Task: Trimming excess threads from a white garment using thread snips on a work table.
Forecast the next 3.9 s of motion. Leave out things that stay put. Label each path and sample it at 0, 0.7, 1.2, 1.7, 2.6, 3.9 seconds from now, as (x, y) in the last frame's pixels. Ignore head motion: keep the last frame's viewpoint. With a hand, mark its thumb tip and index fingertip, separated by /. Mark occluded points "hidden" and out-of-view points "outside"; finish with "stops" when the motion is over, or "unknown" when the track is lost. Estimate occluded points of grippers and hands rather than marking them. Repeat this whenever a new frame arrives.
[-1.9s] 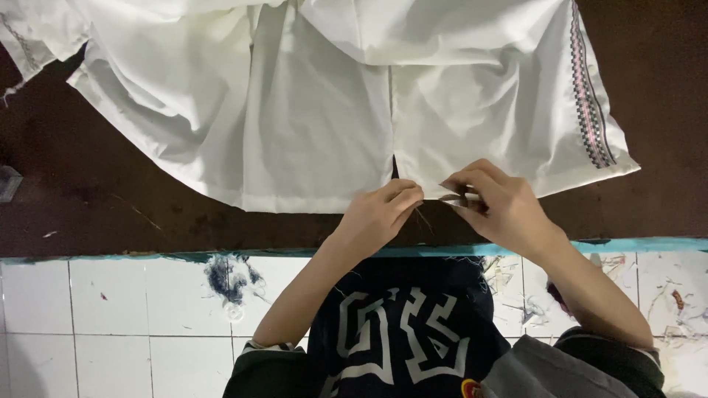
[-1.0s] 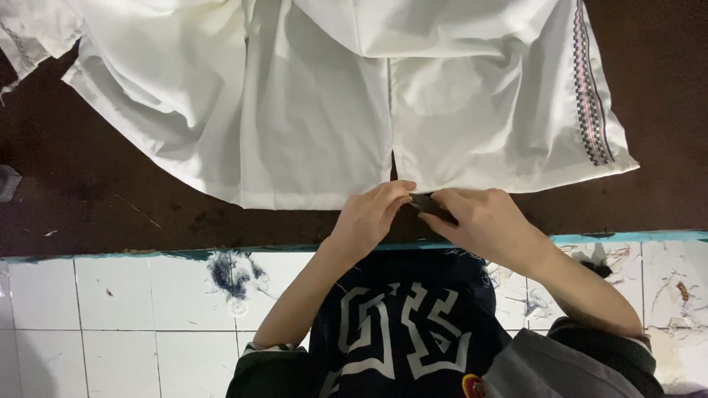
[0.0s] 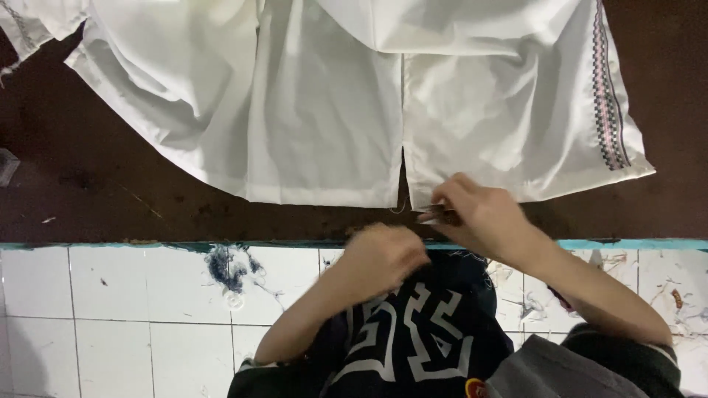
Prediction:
dark thread snips: (439, 214) (482, 162) (491, 140) (467, 183) (431, 231) (415, 257)
left hand: (428, 260)/(421, 261) (446, 156)/(445, 147) (428, 157)/(438, 150) (388, 196)/(389, 195) (392, 202)/(396, 197) (394, 211)/(397, 204)
right hand: (432, 222)/(436, 203) (464, 161)/(463, 155) (469, 140)/(467, 145) (464, 172)/(463, 144) (431, 224)/(423, 216) (411, 254)/(400, 244)

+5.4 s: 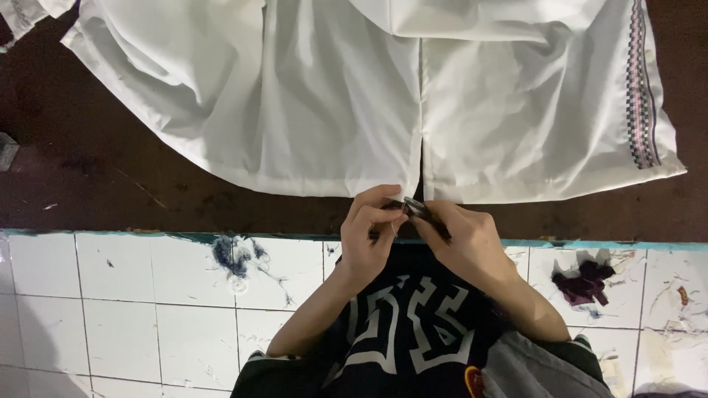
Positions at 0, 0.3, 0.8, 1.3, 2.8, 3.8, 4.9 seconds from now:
dark thread snips: (424, 214) (434, 203) (416, 181) (414, 196) (477, 195) (408, 182) (433, 181)
left hand: (404, 215)/(399, 216) (397, 212)/(395, 214) (396, 203)/(401, 207) (375, 189)/(372, 192) (405, 193)/(401, 189) (377, 168)/(385, 160) (372, 170)/(378, 163)
right hand: (418, 219)/(422, 211) (422, 208)/(425, 184) (415, 189)/(412, 173) (414, 207)/(417, 185) (460, 203)/(473, 177) (410, 189)/(416, 176) (426, 187)/(441, 171)

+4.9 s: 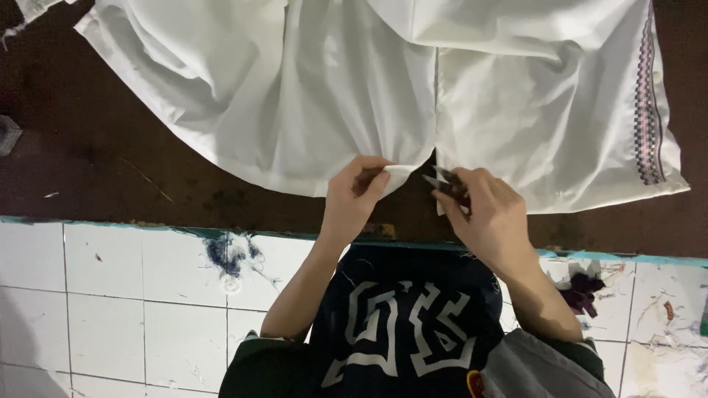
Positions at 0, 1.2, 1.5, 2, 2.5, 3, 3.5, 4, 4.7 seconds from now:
dark thread snips: (446, 187) (513, 136) (526, 117) (497, 102) (494, 101) (493, 158) (502, 168) (462, 179) (455, 177)
left hand: (387, 172)/(392, 166) (438, 131)/(450, 131) (447, 161)/(448, 165) (441, 169)/(442, 149) (432, 150)/(435, 152) (434, 159)/(440, 139) (445, 155)/(445, 154) (444, 154)/(440, 157) (442, 157)/(441, 161)
right hand: (438, 192)/(454, 177) (506, 141)/(495, 144) (509, 127)/(513, 128) (486, 109)/(496, 107) (488, 112)/(500, 99) (477, 172)/(495, 157) (488, 176)/(500, 168) (454, 196)/(464, 184) (453, 188)/(453, 188)

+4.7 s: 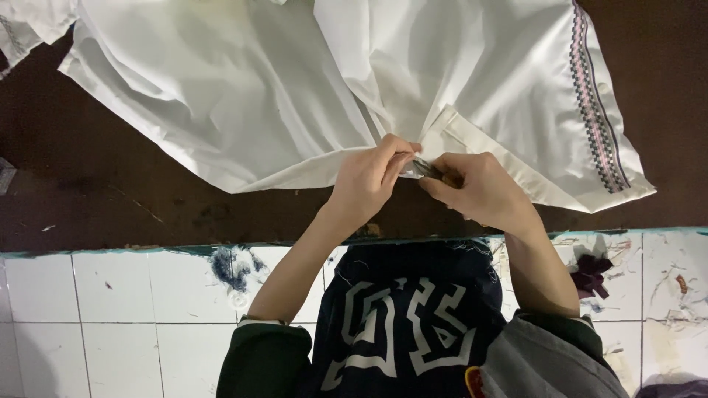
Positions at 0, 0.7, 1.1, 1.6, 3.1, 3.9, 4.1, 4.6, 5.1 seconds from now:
white garment with patterned trim: (343, 77) (344, 77) (345, 78) (342, 80) (338, 64) (343, 69) (343, 71) (341, 71) (340, 65)
dark thread snips: (431, 170) (470, 165) (469, 160) (423, 179) (433, 173) (430, 193) (419, 197) (407, 193) (483, 181)
left hand: (411, 152)/(412, 156) (423, 172)/(422, 141) (401, 161)/(407, 157) (396, 157)/(398, 160) (396, 168)/(402, 149) (392, 172)/(397, 170) (392, 174)/(395, 170) (393, 181)/(392, 178) (379, 250)/(383, 250)
right hand: (430, 182)/(432, 182) (461, 177)/(469, 171) (451, 170)/(468, 162) (414, 191)/(428, 182) (423, 187)/(438, 176) (418, 210)/(432, 196) (416, 206)/(429, 197) (404, 198)/(417, 194) (454, 193)/(473, 180)

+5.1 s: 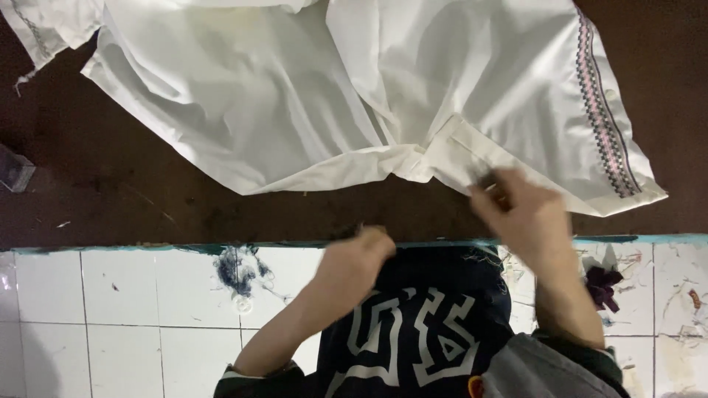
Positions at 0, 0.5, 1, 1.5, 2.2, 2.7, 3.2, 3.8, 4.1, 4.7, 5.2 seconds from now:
white garment with patterned trim: (348, 80) (348, 80) (360, 51) (359, 70) (390, 62) (382, 61) (431, 49) (446, 42) (446, 62) (447, 61) (445, 55)
dark thread snips: (490, 186) outside (678, 213) outside (570, 173) (561, 223) (618, 146) (677, 67) (522, 175) (440, 209) (435, 201)
left hand: (386, 253)/(390, 252) (346, 211)/(338, 175) (346, 249)/(341, 233) (359, 214)/(352, 194) (436, 196)/(439, 188) (247, 148)/(251, 123) (373, 188)/(381, 176) (377, 187)/(381, 169) (271, 207)/(266, 188) (262, 203)/(268, 192) (242, 183)/(251, 184)
right hand: (461, 197)/(480, 184) (686, 207)/(701, 198) (660, 204)/(669, 198) outside (554, 145)/(561, 119) (568, 217)/(562, 189) unknown

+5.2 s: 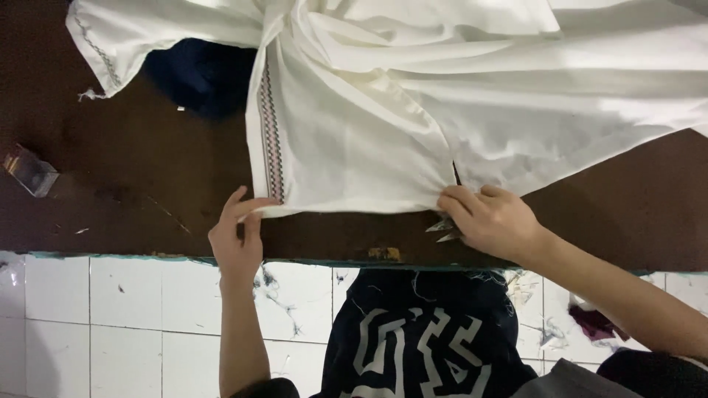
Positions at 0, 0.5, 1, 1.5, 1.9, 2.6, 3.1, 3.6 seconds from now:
white garment with patterned trim: (459, 88) (453, 83) (450, 89) (464, 89) (459, 96) (456, 98) (457, 110) (454, 109)
dark thread snips: (445, 229) (513, 141) (508, 142) (557, 179) (524, 225) (554, 228) (519, 207) (500, 195)
left hand: (255, 205)/(265, 206) (292, 174)/(300, 193) (289, 230)/(308, 208) (333, 247)/(352, 233) (305, 260)/(329, 240) (304, 223)/(320, 193) (363, 220)/(345, 190) (367, 214)/(350, 175)
right hand: (456, 222)/(442, 203) (490, 141)/(491, 140) (492, 145)/(491, 140) (544, 182)/(534, 172) (520, 231)/(512, 209) (542, 231)/(538, 207) (505, 208)/(504, 187) (496, 189)/(489, 160)

